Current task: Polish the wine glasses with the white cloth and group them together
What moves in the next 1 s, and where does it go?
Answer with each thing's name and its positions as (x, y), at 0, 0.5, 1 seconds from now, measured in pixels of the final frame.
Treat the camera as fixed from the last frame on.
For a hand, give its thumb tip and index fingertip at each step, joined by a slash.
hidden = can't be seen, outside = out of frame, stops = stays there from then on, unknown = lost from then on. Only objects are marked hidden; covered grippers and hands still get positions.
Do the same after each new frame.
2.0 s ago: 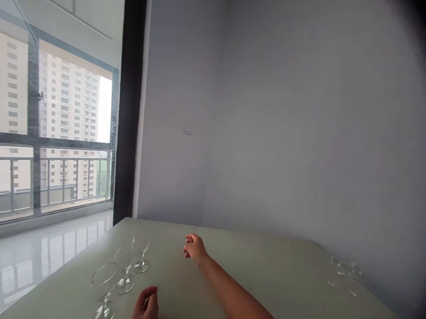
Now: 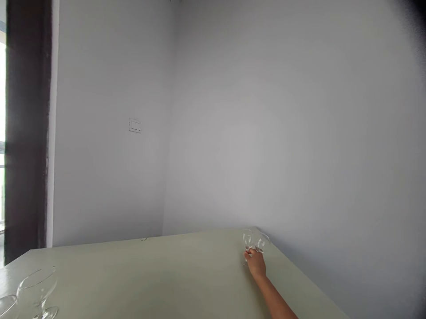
clear tulip-shaped wine glass: (262, 245) (175, 258) (101, 301)
small clear wine glass: (249, 243) (155, 273) outside
right hand: (244, 250)/(245, 254) (162, 286)/(160, 285) outside

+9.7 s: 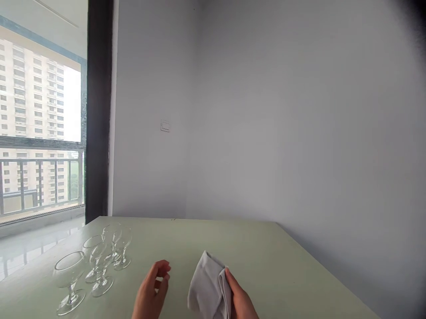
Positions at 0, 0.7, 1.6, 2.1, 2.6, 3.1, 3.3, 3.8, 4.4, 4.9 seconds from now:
white cloth: hidden (193, 278) (191, 284) (190, 283) (195, 282) (195, 284) (199, 286) (199, 286) (199, 291) (198, 290)
left hand: (168, 274)/(169, 269) (177, 258)/(180, 263) (168, 273)/(176, 272) (171, 261)/(175, 259) (181, 264)/(186, 266) (182, 263)/(186, 267) (181, 262)/(186, 262) (178, 261)/(171, 283) (173, 278)/(173, 273) (174, 271)/(175, 279)

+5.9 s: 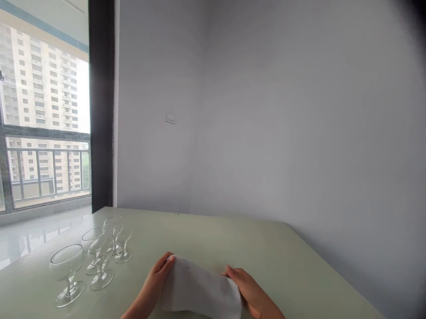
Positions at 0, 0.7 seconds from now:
right hand: (227, 265)/(222, 281) (228, 270)/(232, 274)

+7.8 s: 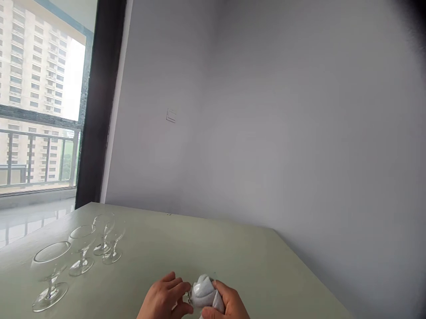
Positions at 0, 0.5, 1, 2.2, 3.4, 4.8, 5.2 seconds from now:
clear tulip-shaped wine glass: (200, 292) (204, 310) (179, 266) (184, 268) (179, 262) (164, 253) (170, 255)
white cloth: (208, 295) (209, 291) (214, 271) (182, 277) (171, 288) (168, 285) (170, 291)
right hand: (201, 307)/(202, 296) outside (220, 264)/(211, 256) (202, 251)/(188, 269) (167, 304)/(159, 296) (163, 304)/(155, 294) (172, 294)/(165, 293)

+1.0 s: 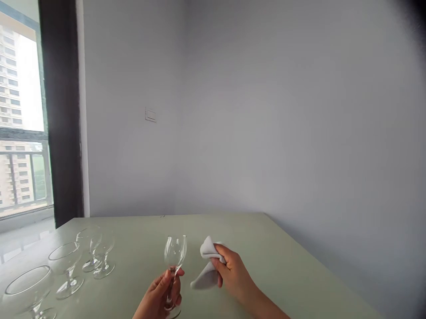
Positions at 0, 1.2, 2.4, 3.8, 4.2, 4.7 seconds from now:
clear tulip-shaped wine glass: (174, 266) (179, 266) (174, 261) (157, 257) (164, 257) (150, 259)
white cloth: (208, 263) (178, 275) (168, 288) (165, 286) (167, 291) (175, 290)
left hand: (170, 269)/(183, 277) (175, 272)/(176, 299) (158, 265)/(173, 257) (164, 261)/(165, 274) (171, 268)/(169, 279) (160, 264)/(162, 267)
right hand: (213, 255)/(205, 249) (195, 246)/(183, 266) (166, 304)/(157, 298) (162, 305)/(152, 297) (170, 293)/(162, 294) (179, 271)/(171, 268)

